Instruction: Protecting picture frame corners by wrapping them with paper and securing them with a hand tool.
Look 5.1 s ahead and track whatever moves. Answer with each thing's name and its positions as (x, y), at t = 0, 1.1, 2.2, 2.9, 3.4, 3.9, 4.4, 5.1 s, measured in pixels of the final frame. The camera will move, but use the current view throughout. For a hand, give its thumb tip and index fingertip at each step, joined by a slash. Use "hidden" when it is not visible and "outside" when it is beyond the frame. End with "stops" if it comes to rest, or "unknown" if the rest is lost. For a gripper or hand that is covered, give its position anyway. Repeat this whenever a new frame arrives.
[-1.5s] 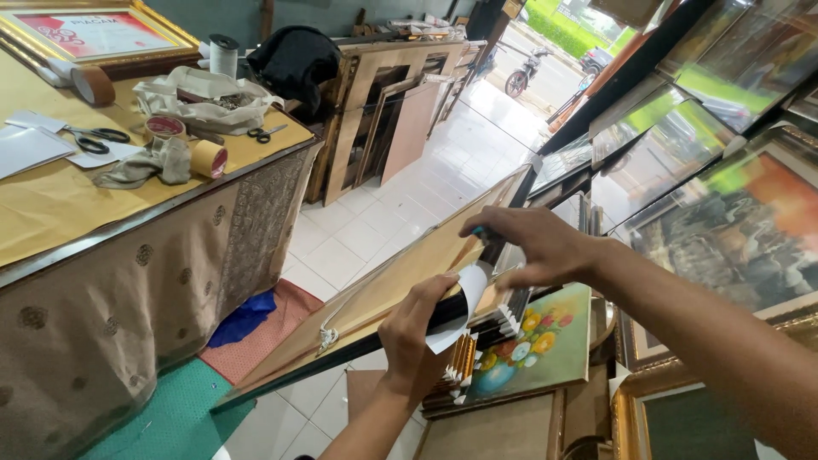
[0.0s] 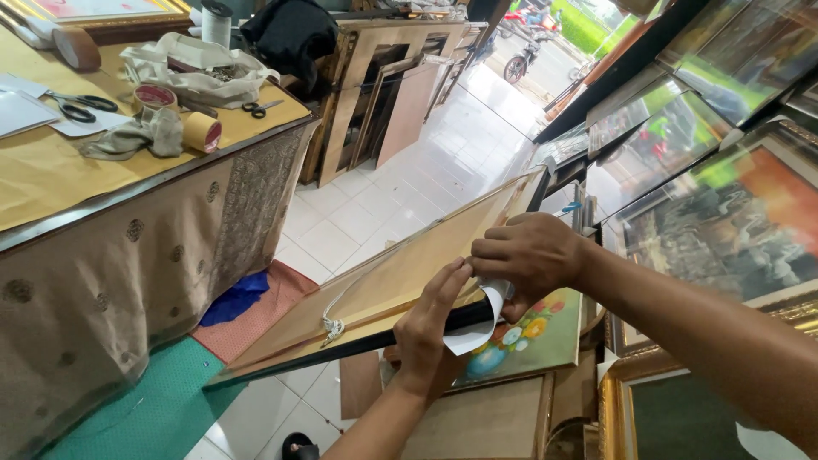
large mirror with dark wood and gold frame: (396, 279) (343, 182) (297, 151) (268, 109) stops
small metal stapler with blue tip: (492, 284) (352, 47) outside outside (291, 25) (275, 26) (266, 43) (279, 47)
white paper sheet: (478, 323) (245, 80) (279, 151) (273, 117) (301, 102) (301, 90) (298, 96) (301, 103)
left hand: (450, 289)/(465, 267) (273, 93)/(231, 92) (237, 61)/(257, 93) (284, 47)/(282, 59) (300, 42)/(305, 48) (280, 44)/(266, 26) (270, 50)/(269, 36) (283, 60)/(280, 50)
right hand: (496, 308)/(478, 268) (344, 67)/(333, 42) outside outside (303, 29)/(292, 20) (289, 23)/(292, 16) (282, 61)/(267, 51) (307, 59)/(298, 35)

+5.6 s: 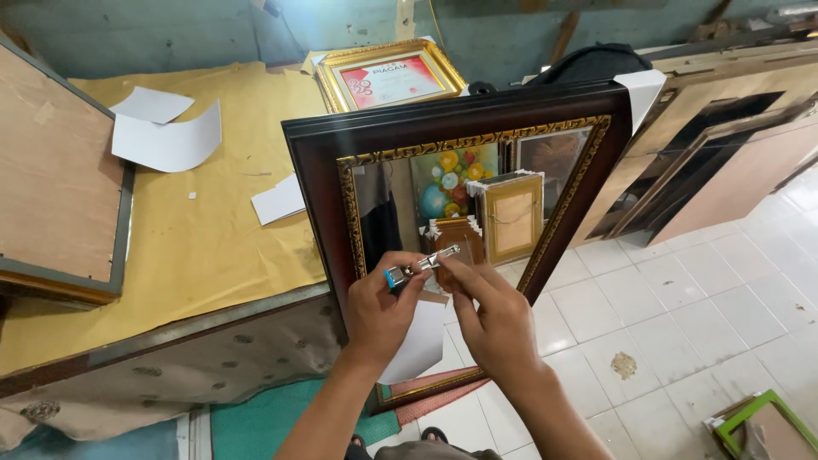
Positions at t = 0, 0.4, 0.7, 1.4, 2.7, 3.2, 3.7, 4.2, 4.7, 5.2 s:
small metal stapler with blue tip: (421, 266) (424, 264) (426, 265) (431, 272) (437, 280) stops
white paper sheet: (419, 342) (423, 340) (423, 340) (431, 328) (427, 335) (431, 336) (435, 335) (440, 334) (444, 334) (431, 334)
left hand: (429, 273)/(420, 273) (428, 269)/(421, 275) (431, 274)/(425, 276) (440, 272)/(434, 285) (435, 274)/(438, 276) (438, 275)/(443, 278) (436, 334)/(446, 280) (450, 298)/(448, 282) (452, 279)/(452, 282) (451, 273)/(446, 280)
right hand: (455, 286)/(435, 261) (456, 284)/(444, 257) (477, 272)/(466, 247) (472, 295)/(461, 310) (453, 330)/(473, 339) (459, 327)/(480, 334) (441, 337)/(467, 343) (443, 333)/(472, 342) (443, 300)/(471, 318) (434, 330)/(470, 332)

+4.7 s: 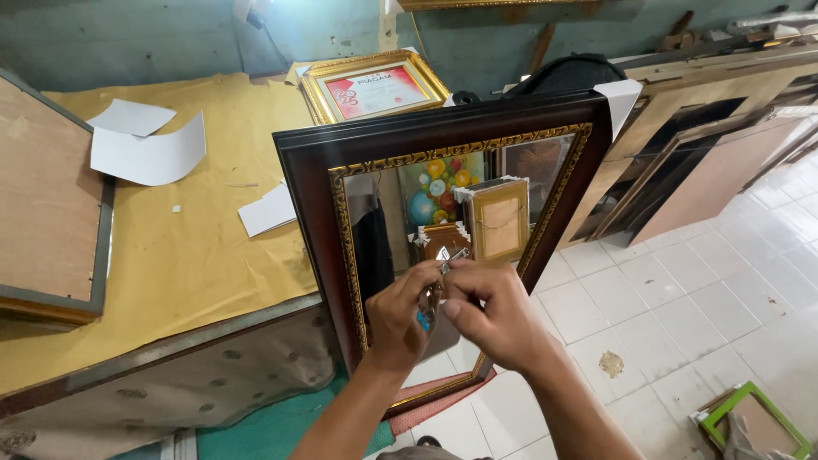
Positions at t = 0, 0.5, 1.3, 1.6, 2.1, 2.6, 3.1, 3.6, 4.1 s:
small metal stapler with blue tip: (433, 286) (432, 282) (419, 271) (415, 269) (486, 248) (581, 276) (645, 295) (593, 278) (517, 262)
white paper sheet: (438, 337) (426, 338) (421, 329) (419, 335) (463, 321) (550, 323) (600, 356) (557, 339) (497, 332)
left hand: (444, 283)/(445, 286) (444, 277)/(438, 284) (429, 270)/(427, 274) (431, 270)/(427, 273) (498, 259)/(494, 250) (585, 280)/(599, 273) (661, 312)/(656, 285) (604, 298)/(606, 260) (542, 280)/(539, 245)
right hand: (437, 304)/(465, 320) (429, 334)/(465, 334) (426, 312)/(451, 323) (461, 262)/(465, 235) (514, 241)/(508, 239) (615, 278)/(614, 267) (682, 314)/(686, 300) (657, 303)/(624, 296) (585, 286)/(554, 271)

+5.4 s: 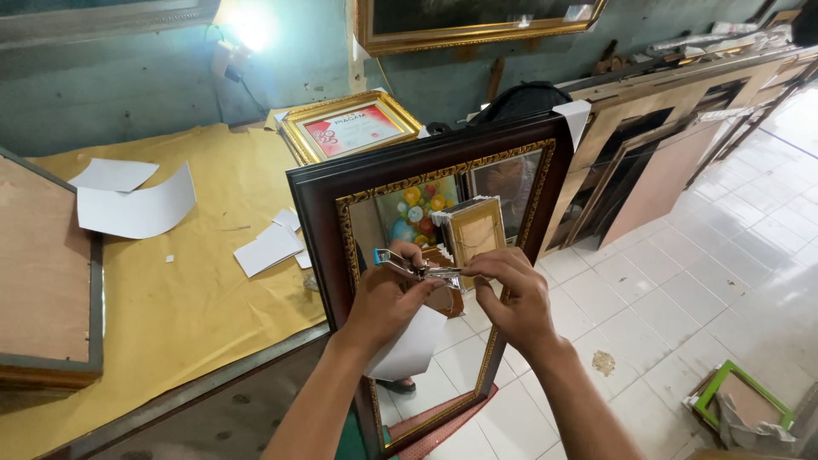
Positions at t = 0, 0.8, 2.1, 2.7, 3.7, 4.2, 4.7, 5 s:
small metal stapler with blue tip: (422, 270) (369, 302) (507, 330) (575, 336) (449, 321) (414, 333) (396, 314) (405, 361)
white paper sheet: (412, 345) (359, 382) (452, 437) outside (427, 451) (347, 428) (395, 442) outside
left hand: (436, 280)/(419, 270) (385, 311)/(364, 304) (468, 347)/(429, 319) (615, 350)/(588, 355) (457, 343)/(448, 335) (369, 306)/(389, 294) (403, 323)/(409, 315) (425, 355)/(412, 313)
right hand: (476, 277)/(465, 274) (414, 308)/(425, 268) (524, 304)/(505, 301) (569, 333)/(549, 350) (464, 305)/(443, 326) (396, 298)/(386, 304) (401, 305)/(392, 342) (396, 313)/(380, 339)

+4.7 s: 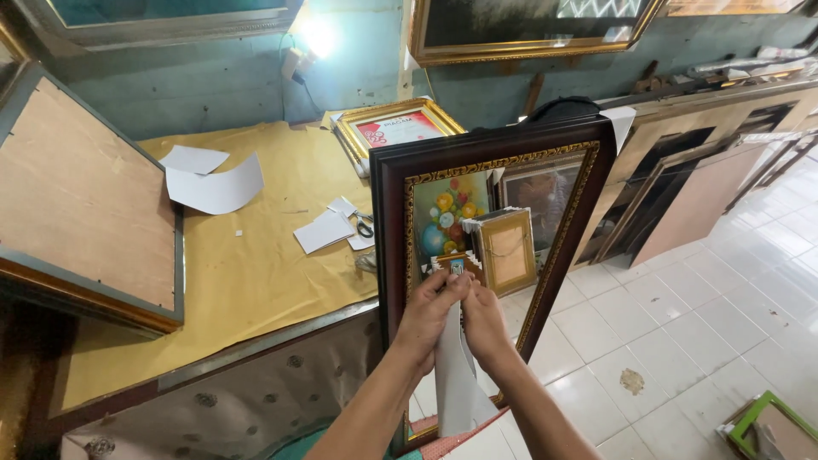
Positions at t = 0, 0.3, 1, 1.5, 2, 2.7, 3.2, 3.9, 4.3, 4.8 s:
small metal stapler with blue tip: (458, 275) (469, 308) (477, 267) (488, 273) (490, 269) (492, 266) (484, 257) (515, 247) (485, 264) (527, 270)
white paper sheet: (456, 377) (443, 389) (461, 380) (484, 377) (494, 361) (490, 352) (473, 350) (483, 366) (461, 363) (490, 378)
left hand: (467, 278)/(470, 274) (492, 297)/(478, 267) (513, 299)/(493, 258) (507, 291)/(496, 269) (512, 288)/(500, 273) (511, 282)/(497, 268) (509, 281)/(492, 248) (507, 282)/(479, 287) (477, 269)/(478, 250) (510, 276)/(507, 266)
right hand: (461, 268)/(449, 302) (461, 269)/(444, 293) (467, 262)/(443, 286) (451, 254)/(431, 269) (467, 280)/(454, 285) (469, 257)/(448, 256) (477, 264)/(455, 254) (520, 246)/(500, 246) (485, 281)/(486, 253) (527, 278)/(532, 260)

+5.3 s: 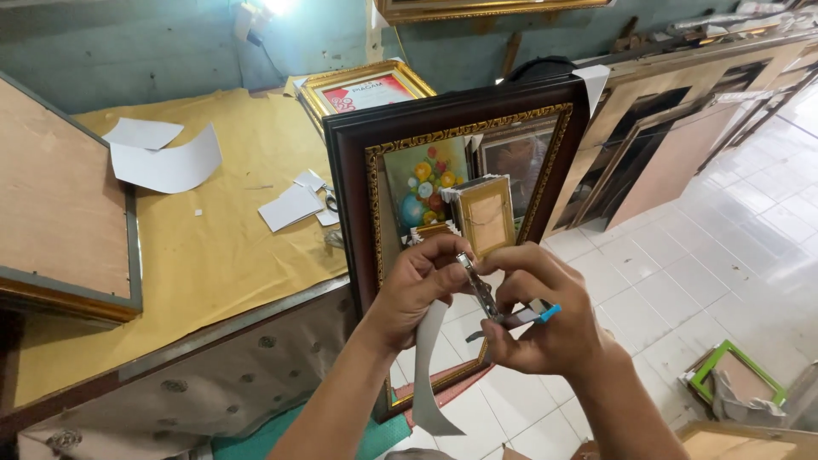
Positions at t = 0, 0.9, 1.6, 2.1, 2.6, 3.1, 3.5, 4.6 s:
small metal stapler with blue tip: (498, 307) (518, 331) (496, 324) (471, 314) (457, 306) (457, 302) (453, 298) (446, 295)
white paper sheet: (427, 368) (435, 388) (423, 379) (404, 361) (395, 363) (397, 367) (393, 363) (388, 365)
left hand: (467, 264)/(470, 245) (466, 273)/(471, 254) (444, 265)/(447, 247) (451, 264)/(453, 251) (440, 265)/(444, 252) (445, 272)/(448, 258) (436, 265)/(440, 249) (440, 265)/(437, 253)
right hand: (473, 317)/(504, 315) (528, 381)/(591, 351) (507, 428)/(511, 323) outside/(550, 379) outside/(523, 378) outside/(521, 370) outside/(504, 390) outside/(490, 378)

